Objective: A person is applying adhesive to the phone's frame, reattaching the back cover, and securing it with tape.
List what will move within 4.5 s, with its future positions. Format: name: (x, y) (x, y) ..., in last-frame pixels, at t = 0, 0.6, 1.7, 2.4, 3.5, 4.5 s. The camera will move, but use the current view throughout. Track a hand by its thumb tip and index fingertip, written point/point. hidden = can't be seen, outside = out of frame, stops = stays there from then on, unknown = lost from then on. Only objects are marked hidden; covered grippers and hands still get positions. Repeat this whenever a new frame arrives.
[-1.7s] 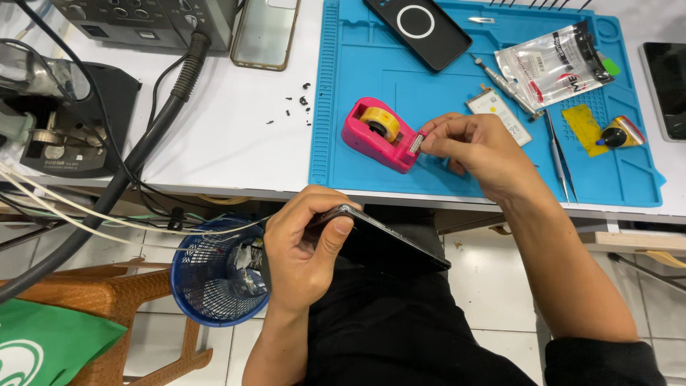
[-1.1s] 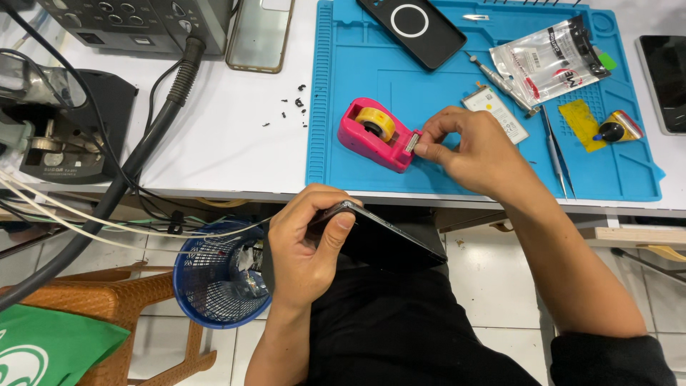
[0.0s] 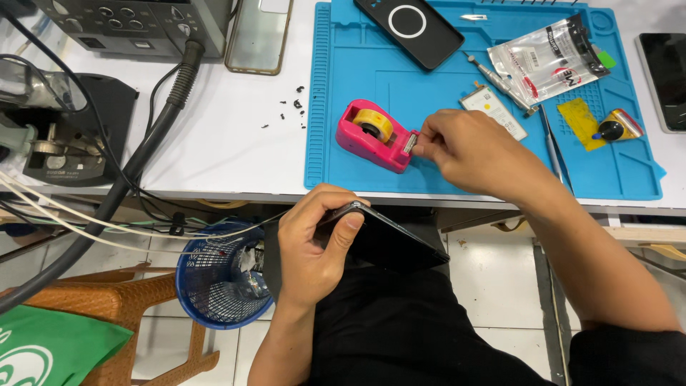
black smartphone: (383, 236) (375, 236) (400, 248) (398, 232) (398, 249) (408, 256)
strip of clear tape: (417, 148) (427, 148) (398, 208) (395, 203) (387, 216) (393, 227)
left hand: (360, 212)/(367, 213) (353, 217)/(358, 213) (391, 221)/(395, 214) (390, 216)/(399, 207) (377, 231)/(388, 225) (386, 245)/(395, 232)
right hand: (421, 154)/(432, 166) (440, 148)/(440, 156) (408, 221)/(401, 220) (406, 214)/(405, 215) (391, 233)/(402, 234) (405, 220)/(422, 242)

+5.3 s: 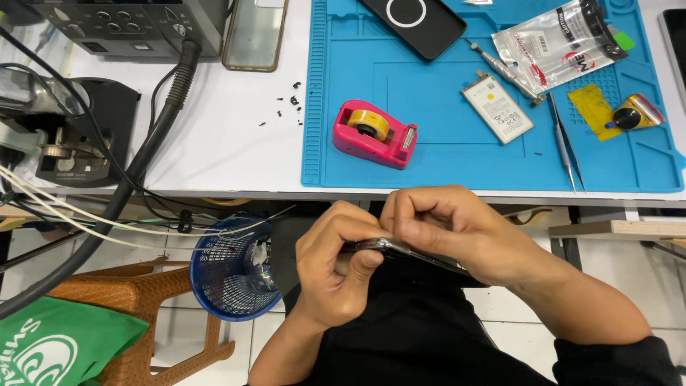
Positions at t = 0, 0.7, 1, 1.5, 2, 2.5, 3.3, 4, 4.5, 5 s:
black smartphone: (407, 261) (385, 239) (378, 242) (366, 222) (354, 234) (349, 227) (346, 219) (344, 226) (339, 230) (342, 224)
left hand: (377, 260)/(388, 248) (282, 230)/(314, 222) (284, 238)/(299, 223) (353, 231)/(336, 219) (363, 254)/(348, 240) (355, 243)/(333, 226) (344, 231)/(321, 217) (336, 216)/(327, 175) (336, 218)/(320, 176) (338, 214)/(320, 179)
right hand: (398, 228)/(421, 252) (516, 213)/(424, 223) (415, 274)/(400, 244) (425, 260)/(405, 235) (429, 254)/(418, 253) (426, 252)/(408, 241) (424, 239)/(405, 236) (411, 134)/(401, 134) (404, 137)/(403, 145) (413, 151)/(418, 153)

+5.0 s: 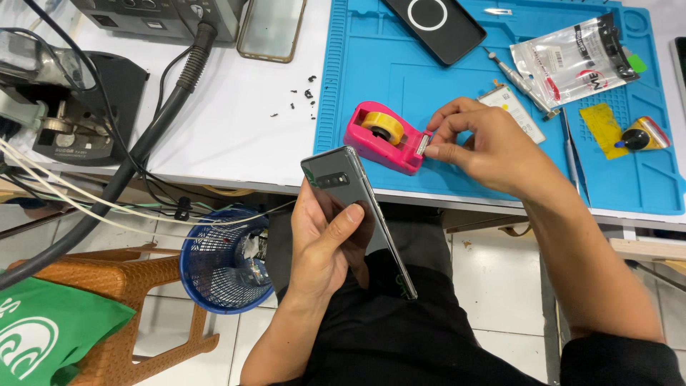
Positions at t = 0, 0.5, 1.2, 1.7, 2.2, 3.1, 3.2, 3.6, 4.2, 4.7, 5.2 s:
black smartphone: (359, 222) (366, 222) (358, 225) (355, 222) (349, 216) (359, 220) (359, 220) (352, 216) (352, 221) (354, 232) (360, 239)
strip of clear tape: (430, 145) (403, 214) (397, 212) (396, 215) (388, 211) (413, 231) (406, 230) (397, 221) (397, 217) (395, 226) hidden
left hand: (357, 211)/(340, 174) (373, 220)/(348, 179) (371, 227)/(340, 190) (367, 226)/(330, 185) (358, 221)/(322, 183) (363, 219)/(334, 178) (366, 219)/(335, 179) (370, 220)/(324, 184) (380, 232)/(332, 201) (372, 241)/(317, 202) (376, 247)/(321, 199)
right hand: (431, 154)/(435, 156) (407, 247)/(404, 202) (403, 235)/(399, 202) (404, 242)/(396, 207) (394, 242)/(385, 200) (434, 248)/(427, 246) (420, 250)/(417, 240) (407, 235)/(408, 223) (393, 233)/(413, 198) (394, 245)/(404, 241) (413, 240)/(421, 252)

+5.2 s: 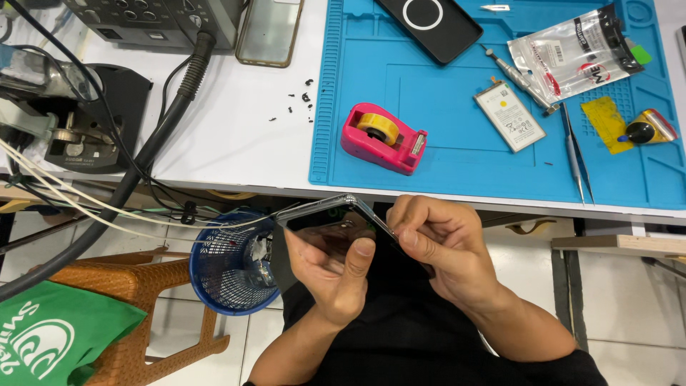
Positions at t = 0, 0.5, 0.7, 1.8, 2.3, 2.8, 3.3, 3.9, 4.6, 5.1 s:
black smartphone: (352, 240) (348, 233) (340, 206) (343, 202) (335, 198) (339, 197) (339, 200) (342, 192) stops
strip of clear tape: hidden hidden hidden hidden hidden hidden (432, 145) (387, 205) (386, 202) (381, 198)
left hand: (367, 248)/(314, 201) (345, 231)/(297, 182) (320, 210)/(275, 164) (353, 214)/(348, 179) (356, 214)/(347, 182) (359, 209)/(346, 182) (351, 213)/(345, 176) (367, 212)/(339, 174) (370, 212)/(330, 179) (372, 215)/(334, 184)
right hand: (403, 240)/(412, 252) (421, 207)/(386, 237) (380, 264)/(387, 240) (411, 147)/(410, 151) (422, 138)/(421, 146) (424, 158)/(431, 156) (444, 150)/(456, 160) (395, 220)/(398, 212) (394, 213)/(400, 211) (386, 208)/(394, 203)

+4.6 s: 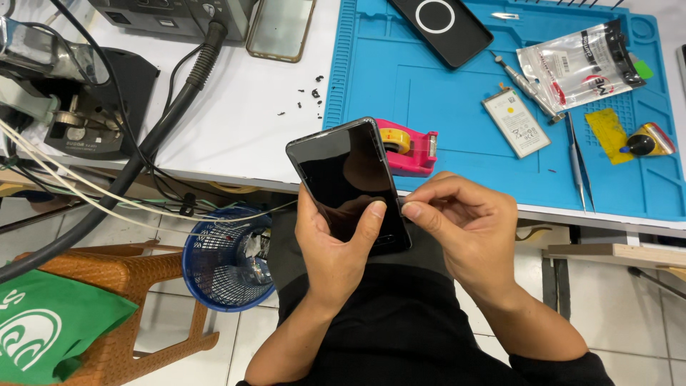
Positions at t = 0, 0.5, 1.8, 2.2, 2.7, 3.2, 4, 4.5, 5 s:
black smartphone: (350, 188) (350, 190) (362, 207) (376, 214) (395, 223) (385, 209) (374, 198) (374, 203) (371, 197)
left hand: (381, 210)/(342, 175) (383, 213)/(346, 180) (381, 227)/(357, 188) (384, 224)/(384, 180) (395, 228)/(406, 193) (386, 210)/(387, 207) (383, 214)/(379, 194) (382, 216)/(379, 182) (369, 217)/(367, 182)
right hand: (406, 212)/(411, 210) (397, 207)/(405, 203) (413, 202)/(410, 228) (454, 197)/(413, 243) (426, 198)/(422, 240) (499, 204)/(418, 238) (415, 264)/(425, 256) (402, 267)/(421, 255) (399, 253)/(410, 251)

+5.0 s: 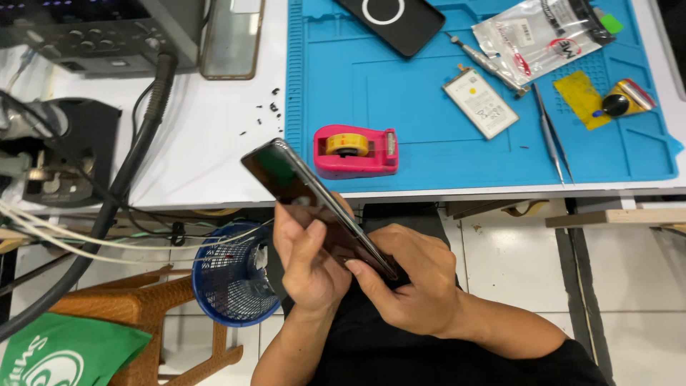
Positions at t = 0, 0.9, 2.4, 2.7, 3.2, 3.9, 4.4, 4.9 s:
black smartphone: (319, 211) (495, 191) (413, 225) (415, 212) (404, 204) (410, 208) (418, 216) (439, 237)
pink tape dispenser: (356, 151) (353, 154) (265, 128) stops
left hand: (318, 232)/(317, 195) (367, 184)/(339, 129) (428, 252)/(445, 200) (429, 241)/(443, 197) (419, 232)/(432, 192) (424, 234)/(440, 197) (440, 235)/(451, 202) (461, 262)/(463, 231)
right hand: (354, 264)/(367, 259) (560, 173)/(553, 183) (554, 156)/(554, 149) (536, 157)/(536, 151) (536, 153)/(534, 151) (535, 157)/(534, 154) (550, 149)/(547, 152) (519, 185)/(496, 205)

